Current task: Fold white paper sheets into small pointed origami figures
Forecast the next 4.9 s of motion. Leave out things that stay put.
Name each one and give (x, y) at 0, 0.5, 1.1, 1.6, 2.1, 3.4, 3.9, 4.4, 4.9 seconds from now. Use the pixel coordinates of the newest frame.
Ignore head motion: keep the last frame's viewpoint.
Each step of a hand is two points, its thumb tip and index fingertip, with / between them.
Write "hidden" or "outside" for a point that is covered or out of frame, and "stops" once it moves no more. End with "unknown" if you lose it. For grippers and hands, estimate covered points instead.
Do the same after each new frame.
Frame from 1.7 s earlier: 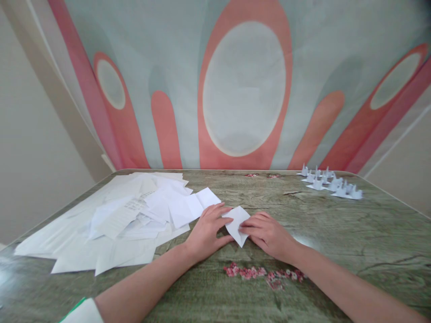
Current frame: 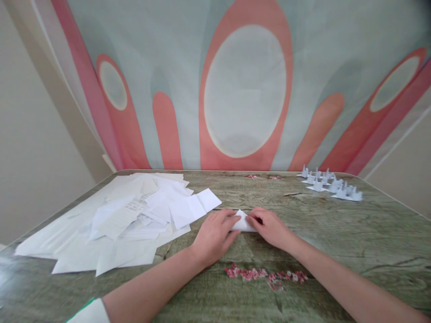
right hand: (248, 217)/(252, 227) (250, 217)/(252, 224) (252, 222)/(250, 223) (251, 222)/(249, 218) (253, 219)/(250, 220) (255, 218)/(249, 218) (250, 217)/(244, 219) stops

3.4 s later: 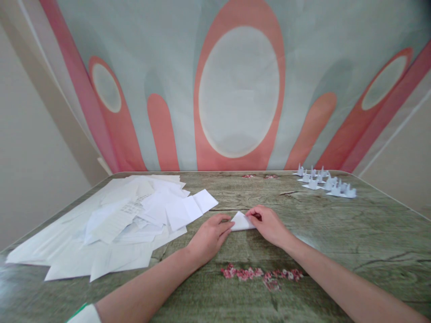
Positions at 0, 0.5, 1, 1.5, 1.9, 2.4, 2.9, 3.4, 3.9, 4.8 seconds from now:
right hand: (251, 218)/(245, 218) (246, 217)/(241, 220) (244, 217)/(238, 219) (245, 217)/(238, 218) (249, 218)/(240, 217) (248, 218)/(240, 218) (248, 219)/(239, 217) (248, 219)/(241, 220) (244, 222)/(241, 221) (243, 221)/(240, 216)

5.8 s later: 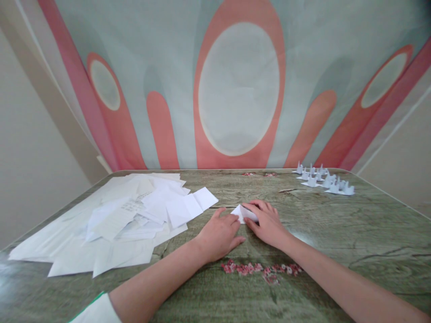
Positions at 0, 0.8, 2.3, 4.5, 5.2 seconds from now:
left hand: (246, 240)/(242, 227) (244, 240)/(242, 227) (232, 235)/(227, 227) (230, 225)/(238, 225) (237, 234)/(240, 220)
right hand: (248, 218)/(243, 206) (265, 210)/(260, 197) (250, 222)/(242, 225) (265, 280)/(254, 271) (259, 226)/(251, 226)

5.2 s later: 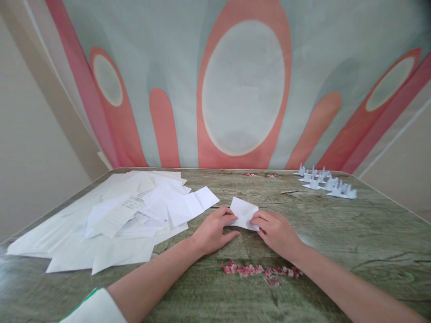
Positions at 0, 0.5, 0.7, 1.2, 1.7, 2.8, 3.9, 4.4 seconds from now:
small folded white paper: (243, 214) (241, 210) (240, 212) (240, 222) (242, 223) (244, 218) (246, 232) (245, 233)
left hand: (238, 234)/(241, 221) (235, 232)/(238, 219) (230, 227)/(237, 220) (237, 235)/(242, 230) (237, 230)/(237, 232) (258, 259)/(251, 225) (240, 248)/(245, 236) (237, 246)/(241, 244)
right hand: (260, 227)/(252, 227) (255, 223)/(249, 223) (255, 223)/(248, 226) (254, 234)/(251, 238) (254, 228)/(255, 237) (254, 215)/(260, 224) (248, 227)/(246, 228) (249, 235)/(246, 228)

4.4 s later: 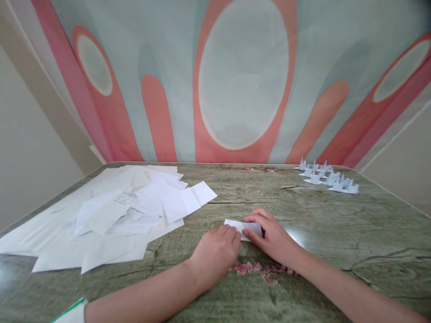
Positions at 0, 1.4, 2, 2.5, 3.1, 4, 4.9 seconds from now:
left hand: (234, 243)/(238, 241) (235, 241)/(240, 236) (236, 237)/(235, 235) (239, 239)/(239, 223) (241, 239)/(240, 231) (238, 240)/(239, 231) (236, 235)/(240, 227)
right hand: (246, 232)/(244, 224) (248, 236)/(245, 224) (248, 235)/(247, 226) (248, 237)/(245, 226) (249, 238)/(246, 228) (261, 247)/(250, 232) (252, 236)/(249, 232)

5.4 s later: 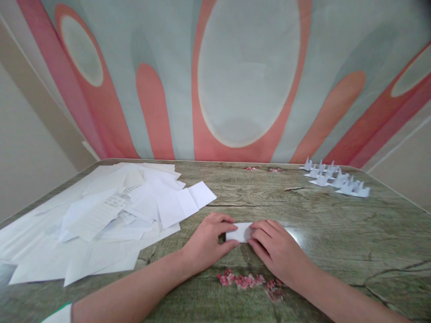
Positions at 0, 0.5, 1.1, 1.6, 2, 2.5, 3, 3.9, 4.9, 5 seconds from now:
small folded white paper: (241, 231) (241, 232) (243, 231) (244, 232) (245, 232) (242, 223) (242, 223) (241, 223) (244, 225) (246, 227)
left hand: (237, 243)/(240, 231) (236, 243)/(240, 235) (241, 256)/(243, 239) (247, 266)/(242, 240) (246, 266)/(242, 238) (242, 254)/(243, 229) (242, 254)/(243, 232) (234, 247)/(230, 232) (233, 240)/(234, 234) (232, 239)/(237, 223)
right hand: (252, 239)/(252, 242) (252, 239)/(245, 234) (260, 258)/(246, 239) (272, 260)/(261, 246) (274, 246)/(263, 236) (262, 244)/(250, 231) (260, 242)/(249, 232) (271, 240)/(261, 237) (252, 230)/(256, 220) (253, 229)/(257, 224)

